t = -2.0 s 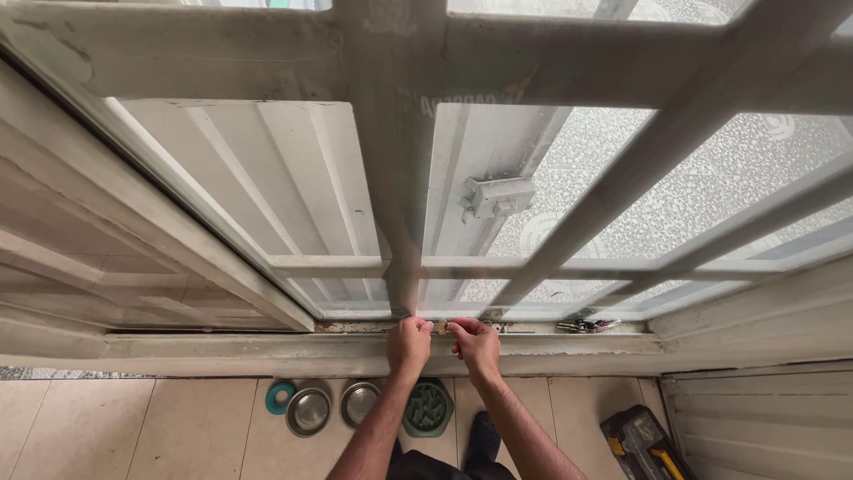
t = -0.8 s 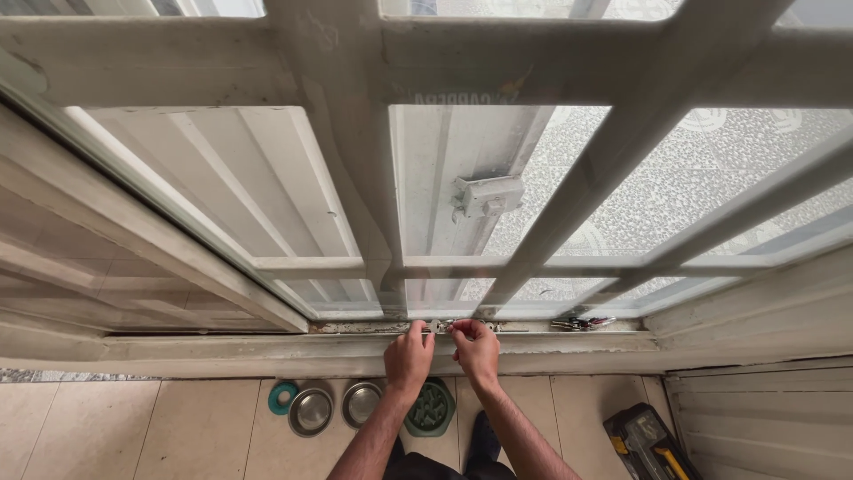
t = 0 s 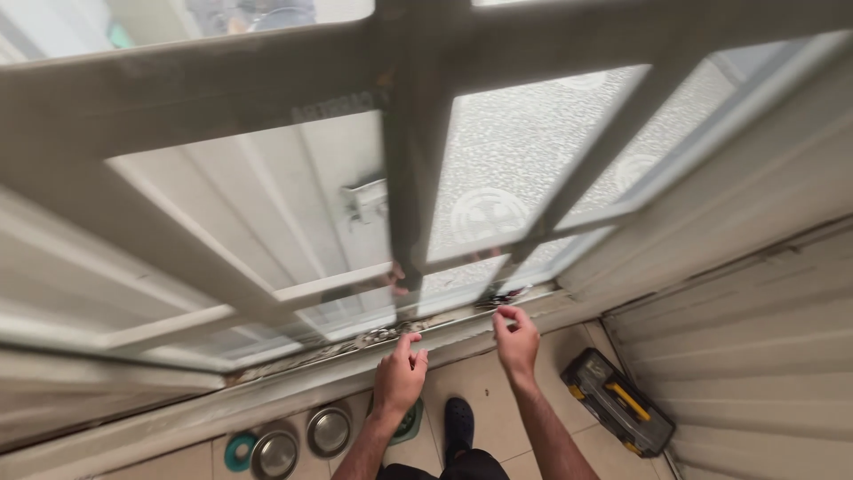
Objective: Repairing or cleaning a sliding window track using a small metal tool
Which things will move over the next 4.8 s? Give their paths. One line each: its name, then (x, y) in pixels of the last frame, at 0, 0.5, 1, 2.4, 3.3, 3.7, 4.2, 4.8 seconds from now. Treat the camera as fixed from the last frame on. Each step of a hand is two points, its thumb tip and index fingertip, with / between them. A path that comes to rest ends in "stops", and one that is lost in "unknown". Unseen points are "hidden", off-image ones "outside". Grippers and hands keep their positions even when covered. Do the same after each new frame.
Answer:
thin metal tool: (520, 291) (528, 292) (529, 292) (368, 373) (321, 346) (334, 349) (344, 348) (336, 349)
left hand: (423, 353)/(421, 341) (475, 331)/(476, 327) (495, 326)/(494, 319) (364, 382)/(364, 381) (300, 360)/(304, 362) (310, 359)/(313, 365) (314, 364)/(318, 357) (382, 359)/(387, 356)
right hand: (495, 316)/(495, 311) (522, 295)/(534, 286) (525, 293)/(534, 285) (374, 379)/(365, 376) (328, 351)/(324, 346) (336, 350)/(334, 345) (349, 351)/(344, 350) (468, 326)/(463, 326)

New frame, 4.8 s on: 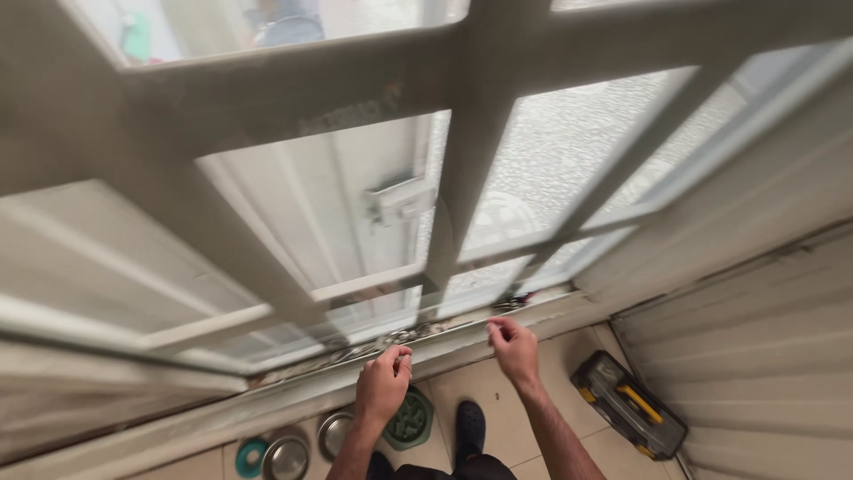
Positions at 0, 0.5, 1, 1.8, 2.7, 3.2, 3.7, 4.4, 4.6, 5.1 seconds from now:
key bunch with red and black fob: (510, 303) (520, 301) (523, 300) (504, 336) (433, 382) (384, 396) (349, 411) (336, 425) (336, 409) (337, 359)
left hand: (407, 359)/(411, 356) (453, 349)/(456, 346) (468, 351)/(473, 350) (501, 353)/(499, 329) (430, 378)/(431, 387) (376, 417)/(384, 389) (336, 412)/(346, 401) (322, 444)/(324, 427) (315, 425)/(316, 407) (314, 368)/(311, 363)
right hand: (490, 326)/(485, 326) (525, 303)/(532, 299) (520, 300)/(541, 289) (516, 335)/(519, 334) (453, 392)/(448, 382) (391, 395)/(381, 390) (354, 425)/(349, 418) (322, 449)/(322, 432) (326, 424)/(320, 397) (333, 370)/(342, 355)

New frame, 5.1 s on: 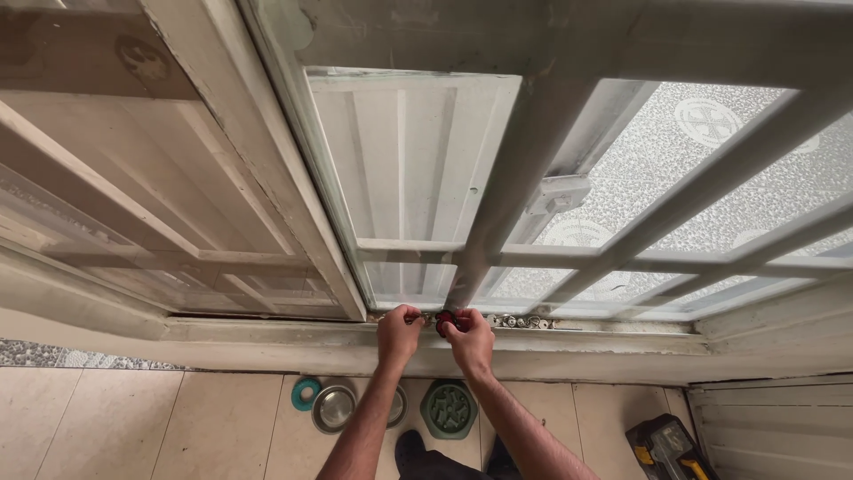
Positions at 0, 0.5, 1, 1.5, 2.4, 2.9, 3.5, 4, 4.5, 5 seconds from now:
key bunch with red and black fob: (441, 320) (433, 317) (440, 316) (442, 316) (459, 316) stops
left hand: (424, 320)/(421, 315) (416, 325)/(407, 315) (432, 329)/(436, 327) (432, 332)/(432, 325) (449, 335)/(447, 314) (472, 362)/(470, 344) (506, 385)/(502, 374) (571, 393)/(568, 387) (599, 389)/(596, 381) (649, 381)/(651, 351)
right hand: (444, 326)/(453, 316) (449, 320)/(441, 318) (449, 319)/(446, 313) (450, 316)/(449, 313) (468, 331)/(465, 325) (568, 360)/(574, 342) (677, 364)/(687, 341) (694, 378)/(705, 340) (689, 381)/(707, 344) (681, 381)/(697, 344)

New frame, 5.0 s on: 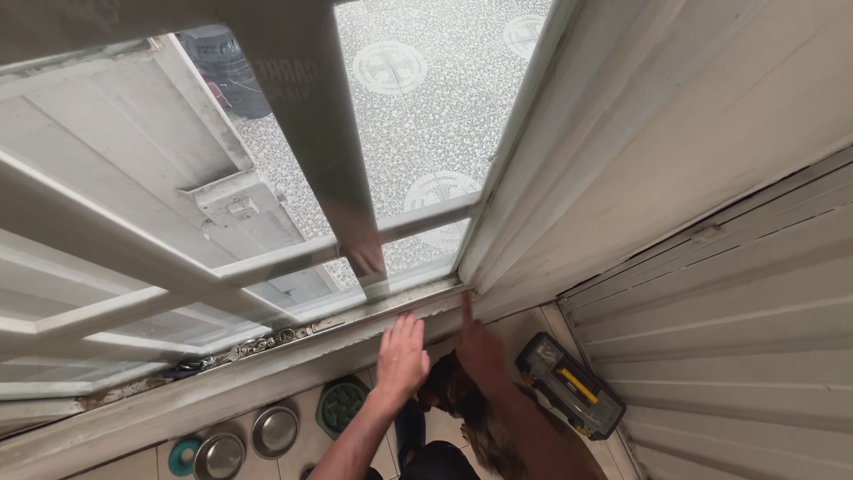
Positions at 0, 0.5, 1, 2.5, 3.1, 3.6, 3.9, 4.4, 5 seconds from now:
left hand: (420, 352)/(419, 320) (436, 362)/(440, 354) (411, 366)/(416, 360) outside outside outside outside outside unknown
right hand: (459, 336)/(464, 295) (456, 303)/(454, 324) (514, 308)/(505, 322) outside outside outside outside outside outside

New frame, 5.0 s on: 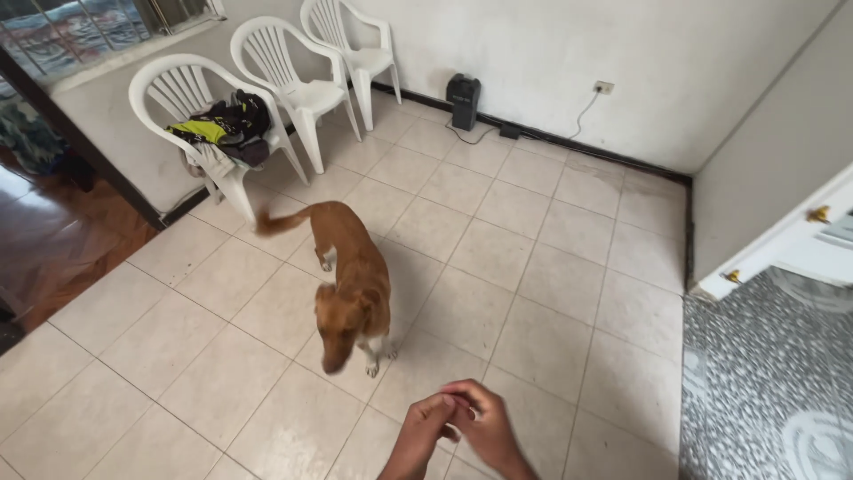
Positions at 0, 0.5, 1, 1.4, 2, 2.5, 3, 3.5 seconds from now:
left hand: (450, 401)/(462, 413) (427, 275)/(407, 281) (440, 164)/(424, 168) (445, 134)/(434, 136) (467, 80)/(459, 79) (485, 37)/(477, 34) (508, 45)/(500, 42) (521, 43)/(518, 42)
right hand: (449, 401)/(444, 395) (534, 264)/(529, 267) (536, 189)/(534, 188) (541, 140)/(541, 142) (529, 75)/(527, 75) (540, 51)/(538, 51) (566, 58)/(566, 58) (564, 42)/(563, 46)

